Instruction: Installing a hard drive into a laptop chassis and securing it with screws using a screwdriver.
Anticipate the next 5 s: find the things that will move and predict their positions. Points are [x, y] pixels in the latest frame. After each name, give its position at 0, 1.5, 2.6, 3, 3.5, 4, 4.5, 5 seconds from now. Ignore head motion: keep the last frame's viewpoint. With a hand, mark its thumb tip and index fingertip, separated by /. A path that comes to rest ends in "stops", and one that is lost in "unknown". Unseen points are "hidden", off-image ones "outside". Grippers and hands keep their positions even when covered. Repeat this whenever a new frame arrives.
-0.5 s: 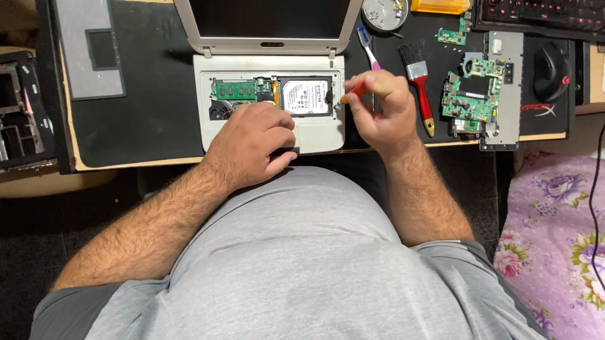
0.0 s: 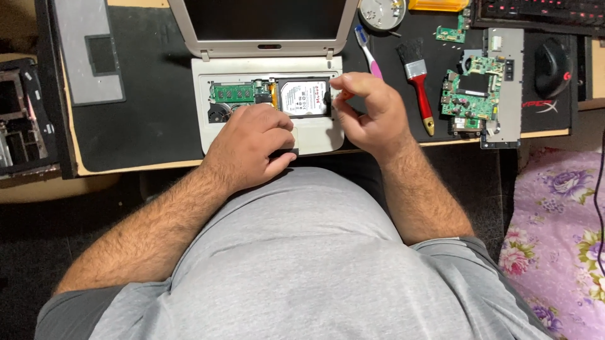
orange-handled screwdriver: [344, 96] [361, 97] [345, 97] [342, 100] [339, 98] [342, 98] [345, 99] [376, 100]
left hand: [293, 154]/[289, 140] [293, 159]/[286, 146] [294, 153]/[291, 138] [340, 113]/[330, 95] [342, 106]/[342, 94] [247, 117]/[244, 108] [230, 119]/[220, 112] [204, 121]/[186, 77]
right hand: [333, 97]/[337, 79] [349, 101]/[378, 63] [340, 97]/[344, 67] [333, 103]/[339, 87] [335, 104]/[338, 90] [332, 99]/[343, 88] [334, 97]/[349, 85] [377, 106]/[384, 121]

